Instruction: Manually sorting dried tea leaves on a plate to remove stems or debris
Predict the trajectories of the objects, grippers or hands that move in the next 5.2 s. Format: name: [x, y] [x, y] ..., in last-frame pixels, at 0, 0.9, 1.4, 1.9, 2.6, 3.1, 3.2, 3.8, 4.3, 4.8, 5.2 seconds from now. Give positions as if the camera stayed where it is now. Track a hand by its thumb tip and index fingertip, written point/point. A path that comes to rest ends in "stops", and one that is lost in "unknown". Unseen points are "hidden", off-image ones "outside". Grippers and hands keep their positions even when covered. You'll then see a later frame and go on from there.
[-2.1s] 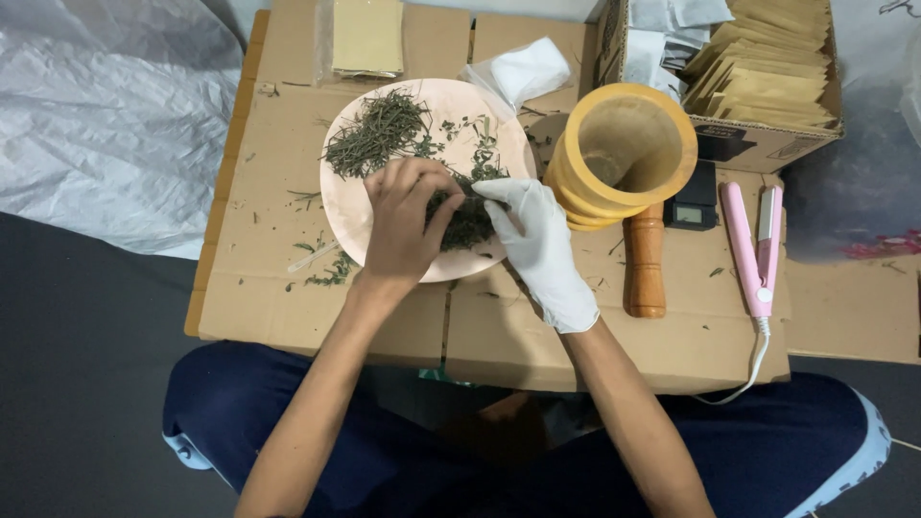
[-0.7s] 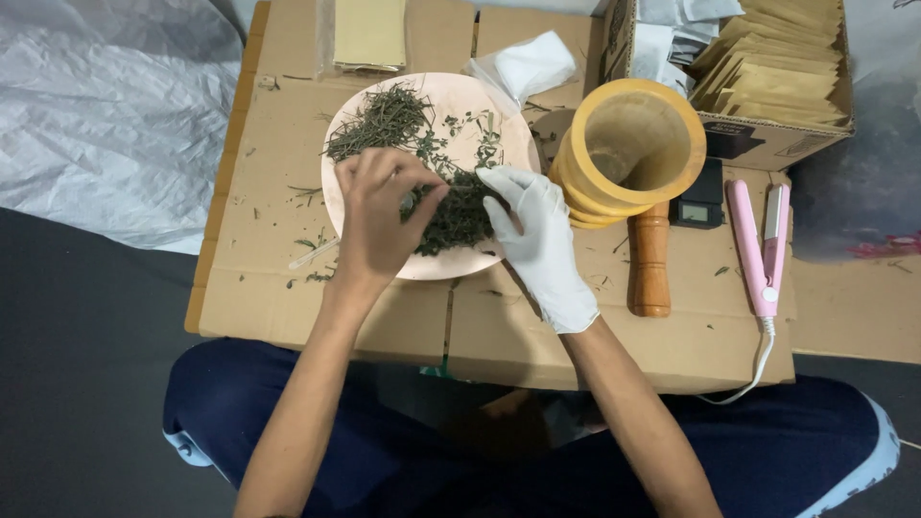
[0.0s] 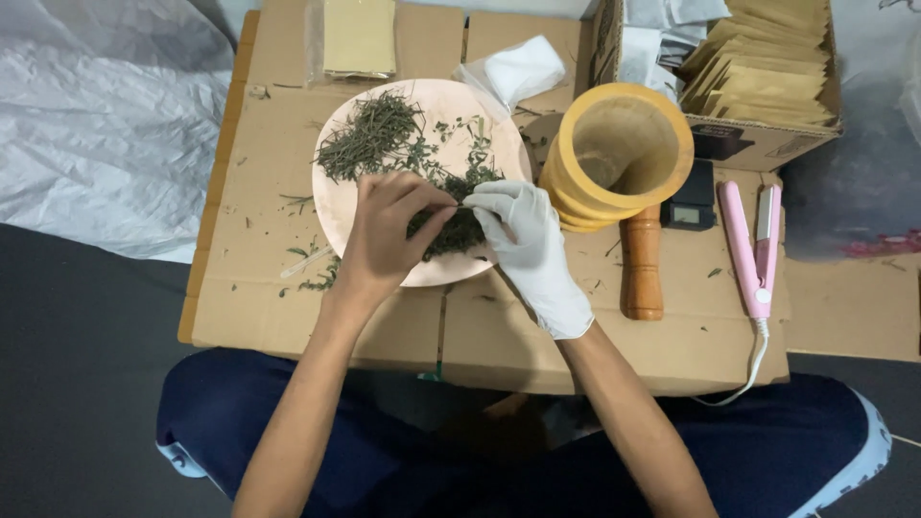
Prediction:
thin dried tea stem: [460, 206] [326, 125] [336, 132] hidden hidden hidden hidden hidden hidden hidden hidden
left hand: [452, 210]/[451, 207] [310, 135]/[310, 134] [328, 144]/[326, 141] [441, 229]/[439, 205] [449, 209]/[451, 202] [451, 213]/[459, 201] [452, 214]/[457, 200] [444, 201]/[445, 199] [450, 207]/[445, 205] [454, 210]/[449, 211] [440, 200]/[439, 204]
right hand: [476, 208]/[463, 201] [472, 207]/[469, 179] [483, 205]/[470, 180] [497, 204]/[478, 166] [465, 224]/[461, 185] [468, 217]/[467, 208] [469, 217]/[469, 209] [480, 208]/[478, 200] [479, 211]/[471, 202] [460, 219]/[451, 196] [482, 200]/[472, 195]

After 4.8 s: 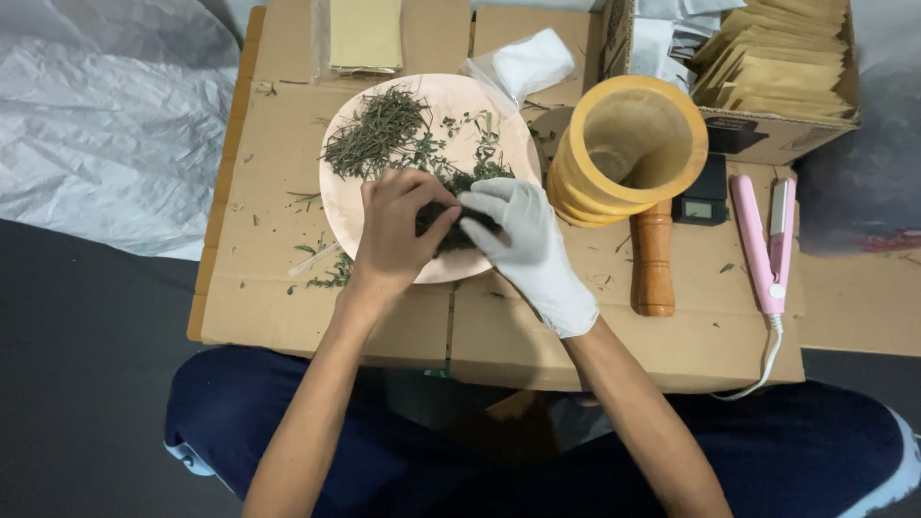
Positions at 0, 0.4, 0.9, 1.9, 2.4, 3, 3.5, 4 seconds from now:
left hand: [459, 212]/[455, 212] [445, 202]/[444, 206] [452, 212]/[449, 210] [452, 213]/[449, 210] [445, 213]/[436, 201] [461, 205]/[454, 202] stops
right hand: [466, 221]/[457, 198] [488, 201]/[478, 197] [458, 228]/[451, 188] [472, 211]/[464, 209] [491, 204]/[472, 185] [487, 209]/[472, 182] [479, 212]/[468, 198] [475, 214]/[468, 206]

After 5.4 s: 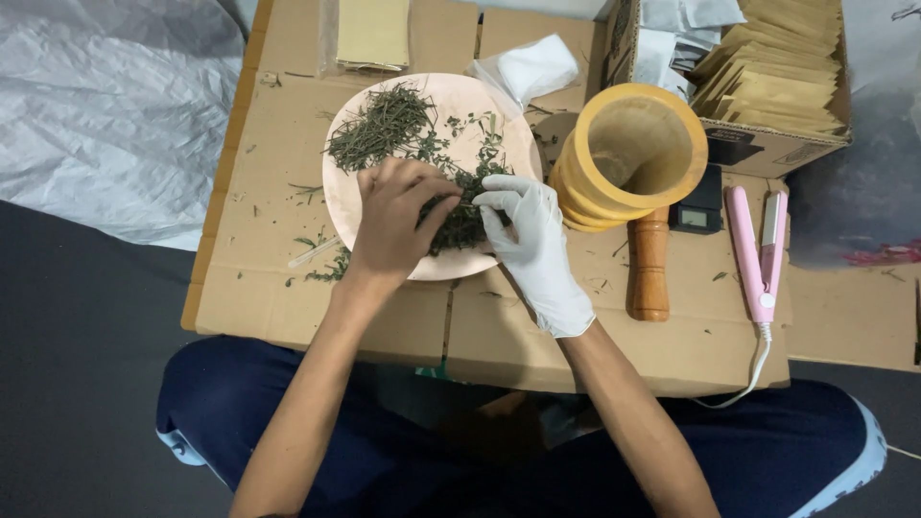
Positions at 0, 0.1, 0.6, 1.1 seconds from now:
right hand: [485, 208]/[473, 203] [484, 208]/[473, 202] [478, 208]/[475, 208] [466, 210]/[464, 188]

